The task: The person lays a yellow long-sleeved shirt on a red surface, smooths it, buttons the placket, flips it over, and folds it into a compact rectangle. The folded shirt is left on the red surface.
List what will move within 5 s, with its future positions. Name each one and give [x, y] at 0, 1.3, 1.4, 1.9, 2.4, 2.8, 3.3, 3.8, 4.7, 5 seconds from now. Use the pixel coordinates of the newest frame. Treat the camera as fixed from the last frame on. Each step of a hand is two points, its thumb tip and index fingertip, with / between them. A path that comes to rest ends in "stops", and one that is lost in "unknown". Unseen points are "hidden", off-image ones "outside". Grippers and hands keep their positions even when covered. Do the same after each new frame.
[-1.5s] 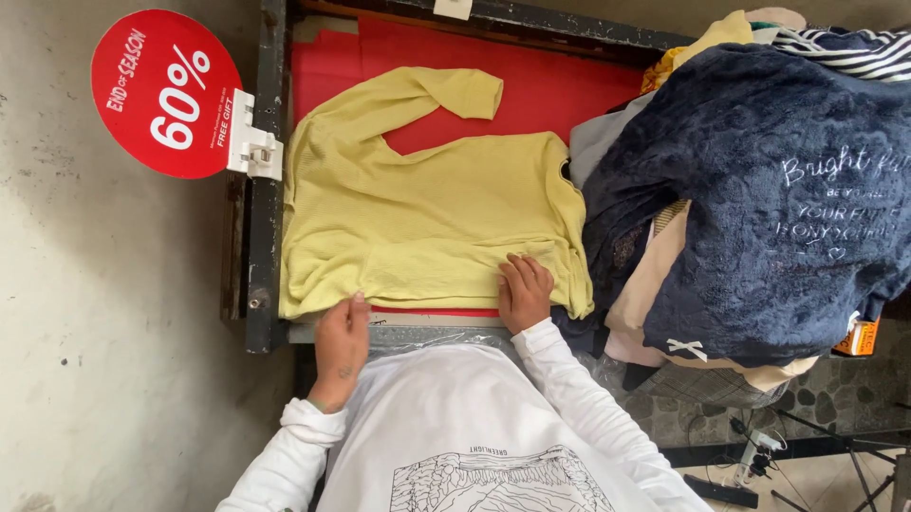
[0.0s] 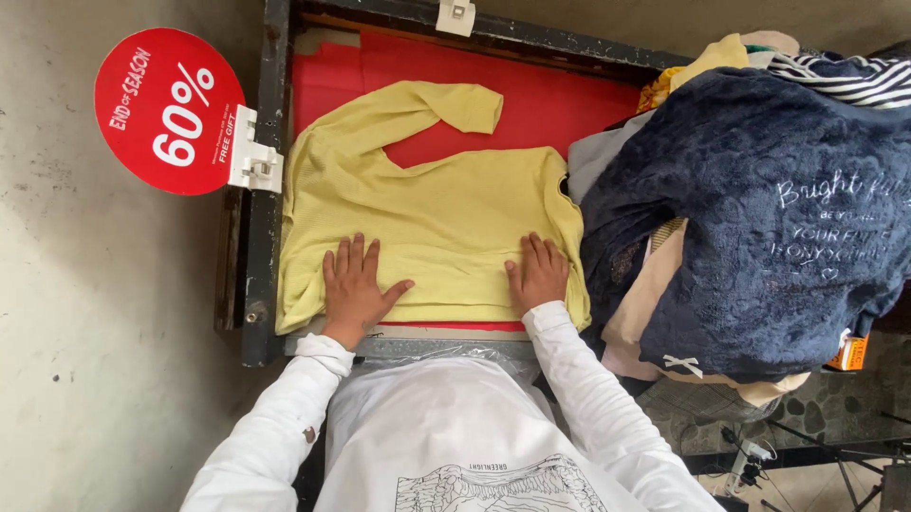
yellow long-sleeved shirt: [427, 235] [431, 250] [430, 256] [433, 260] [427, 265] [429, 265] [433, 262] [432, 262] [427, 246] [428, 252]
left hand: [411, 282]/[376, 245] [342, 205]/[338, 193] [335, 229]/[327, 216] [340, 238]/[328, 214] [361, 248]/[367, 228] [356, 286]/[367, 276] [381, 252]/[379, 240] [346, 231]/[299, 239] [336, 190]/[289, 190] [389, 220]/[366, 192]
right hand: [507, 262]/[524, 239] [520, 241]/[521, 233] [518, 257]/[517, 247] [530, 244]/[565, 222] [432, 186]/[417, 163] [484, 297]/[479, 292] [466, 293]/[475, 292] [463, 244]/[471, 245] [467, 208]/[478, 190] [437, 251]/[440, 230]

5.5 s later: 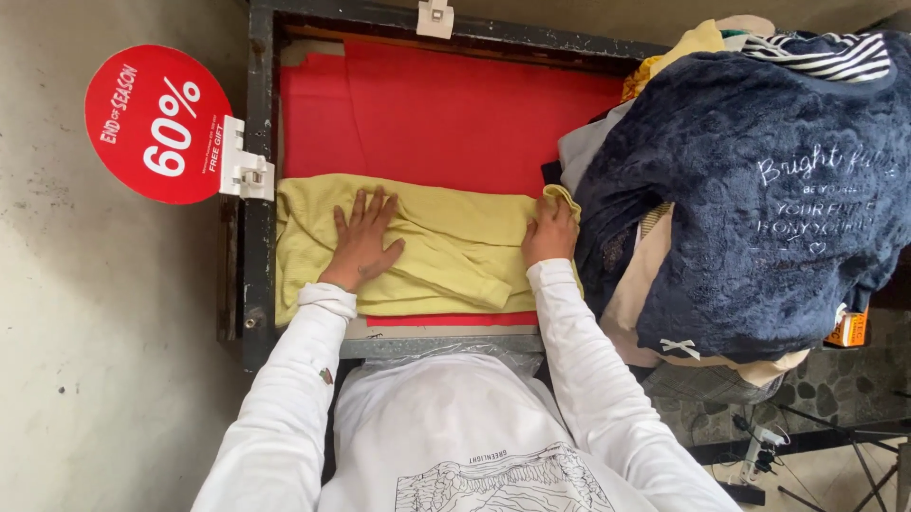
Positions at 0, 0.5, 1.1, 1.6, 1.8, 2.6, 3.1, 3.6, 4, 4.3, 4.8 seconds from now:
left hand: [401, 244]/[394, 198] [402, 248]/[385, 202] [396, 274]/[387, 266] [396, 281]/[389, 241] [381, 274]/[388, 256] [371, 232]/[371, 225] [362, 213]/[361, 212] [375, 226]/[365, 213] [352, 225]/[346, 207] [350, 211]/[349, 211] [369, 227]/[357, 200]
right hand: [531, 221]/[541, 198] [571, 190]/[593, 195] [473, 308]/[472, 300] [489, 313]/[473, 294] [486, 359]/[458, 345] [534, 216]/[542, 203] [523, 230]/[513, 228] [495, 252]/[511, 227] [502, 233]/[508, 229] stops

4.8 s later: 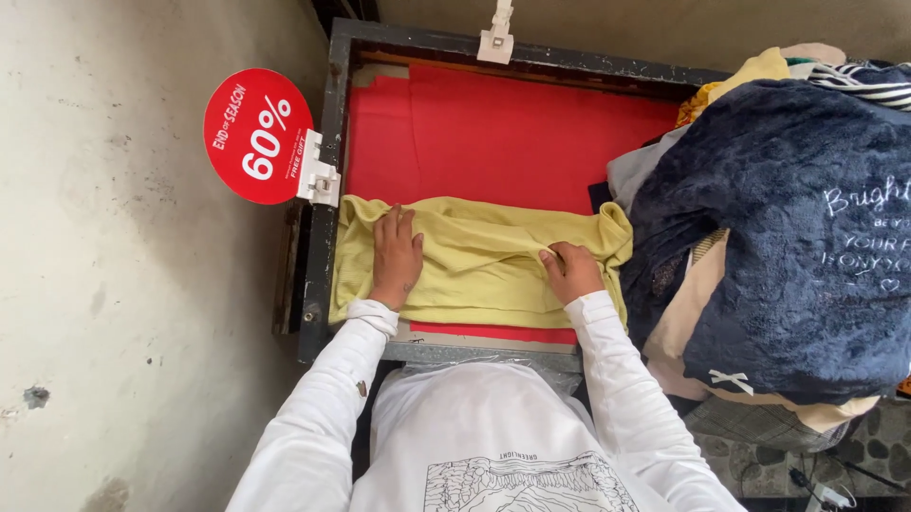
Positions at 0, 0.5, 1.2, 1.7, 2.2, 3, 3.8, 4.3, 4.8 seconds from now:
yellow long-sleeved shirt: [478, 265] [477, 262] [478, 262] [478, 260] [478, 263] [473, 262] [476, 259] [531, 256] [496, 249]
left hand: [419, 235]/[411, 210] [425, 237]/[409, 212] [469, 278]/[465, 250] [463, 279]/[460, 264] [440, 250]/[421, 223] [439, 250]/[422, 223] [470, 267]/[465, 238] [485, 244]/[474, 217] [431, 212]/[429, 195]
right hand: [541, 254]/[550, 249] [552, 247]/[556, 242] [540, 252]/[561, 240] [539, 267]/[547, 253] [593, 250]/[622, 236] [581, 252]/[600, 249] [560, 243]/[587, 234] [645, 244]/[669, 235] [587, 239]/[611, 232]

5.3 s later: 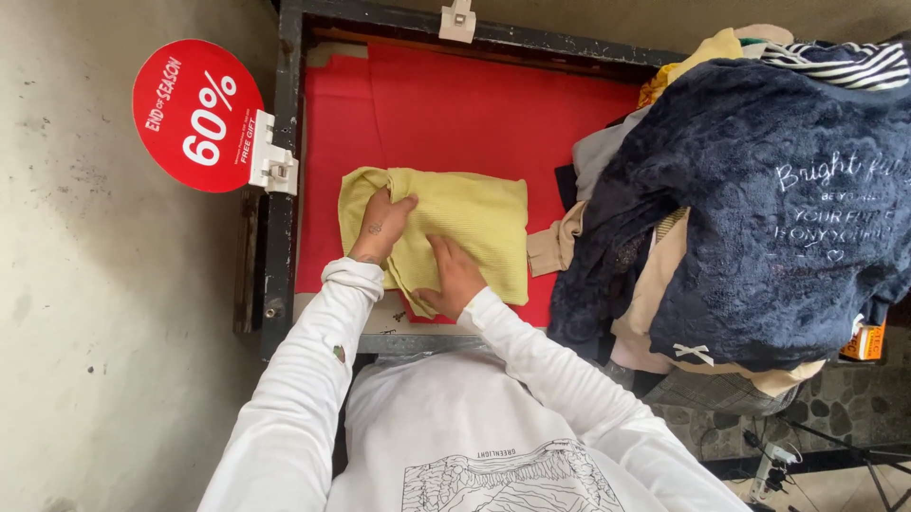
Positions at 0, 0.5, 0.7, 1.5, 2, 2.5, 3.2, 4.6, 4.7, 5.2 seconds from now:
left hand: [418, 192]/[411, 187] [413, 178]/[410, 179] [426, 177]/[389, 172] [405, 260]/[399, 262] [390, 263]/[384, 274] [399, 225]/[389, 235] [385, 165]/[384, 161] [388, 202]/[376, 221] [387, 205]/[379, 219] [388, 194]/[385, 203]
right hand: [418, 294]/[428, 235] [447, 290]/[451, 282] [426, 278]/[452, 263] [480, 270]/[473, 265] [483, 278]/[480, 274] [508, 239]/[523, 228] [400, 293]/[394, 284] [504, 220]/[509, 219] [503, 213]/[505, 215] [508, 189]/[510, 191]

